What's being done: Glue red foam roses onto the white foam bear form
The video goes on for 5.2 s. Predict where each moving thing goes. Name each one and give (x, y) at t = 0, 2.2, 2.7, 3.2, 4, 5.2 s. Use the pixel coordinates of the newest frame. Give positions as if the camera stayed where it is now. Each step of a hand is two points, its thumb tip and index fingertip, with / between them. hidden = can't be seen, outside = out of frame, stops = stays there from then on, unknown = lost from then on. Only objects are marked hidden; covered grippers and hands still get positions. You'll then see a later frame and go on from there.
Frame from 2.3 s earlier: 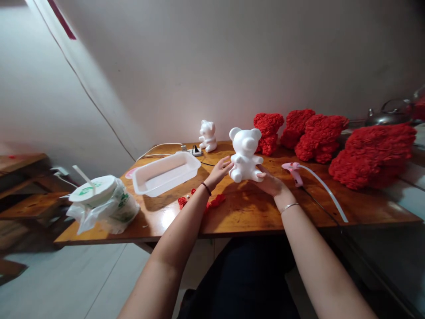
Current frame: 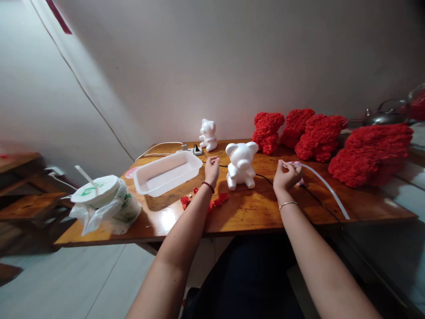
left hand: (219, 157)/(219, 158) (222, 158)/(223, 161) (224, 158)/(224, 161) stops
right hand: (282, 161)/(281, 163) (260, 166)/(260, 168) (264, 164)/(264, 167) (282, 175)/(293, 175) unknown

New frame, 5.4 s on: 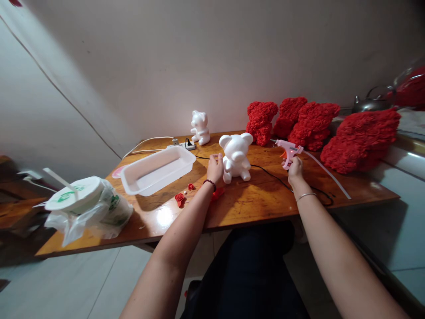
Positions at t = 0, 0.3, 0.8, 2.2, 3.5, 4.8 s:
pink hot glue gun: (289, 150) (287, 149) (286, 149) (285, 149) (283, 112) (262, 138)
left hand: (220, 154)/(220, 157) (220, 154)/(220, 157) (220, 154)/(220, 157) (220, 154)/(220, 157) (238, 172)/(229, 148) (236, 155)/(220, 145)
right hand: (290, 157)/(288, 159) (284, 158)/(285, 159) (281, 159)/(282, 158) (281, 159)/(283, 158) (275, 123)/(270, 127) (253, 144)/(254, 150)

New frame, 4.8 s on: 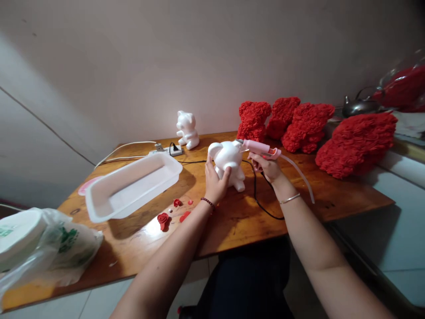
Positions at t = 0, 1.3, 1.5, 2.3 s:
white foam bear form: (228, 166) (239, 168) (237, 167) (234, 166)
left hand: (229, 166)/(211, 153) (240, 179)/(220, 156) (235, 176)/(223, 155) (233, 175)/(222, 156)
right hand: (248, 153)/(250, 159) (254, 149)/(252, 146) (254, 150)/(252, 147) (250, 158)/(255, 163)

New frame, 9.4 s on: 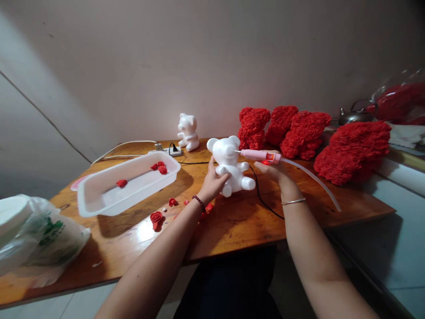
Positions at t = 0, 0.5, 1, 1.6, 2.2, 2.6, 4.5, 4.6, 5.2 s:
right hand: (255, 162)/(253, 163) (256, 162)/(263, 164) (259, 162)/(268, 165) (257, 164)/(266, 167) (259, 163)/(267, 166) (259, 162)/(266, 165) (257, 160)/(263, 164) (256, 160)/(263, 163) (253, 164)/(263, 169)

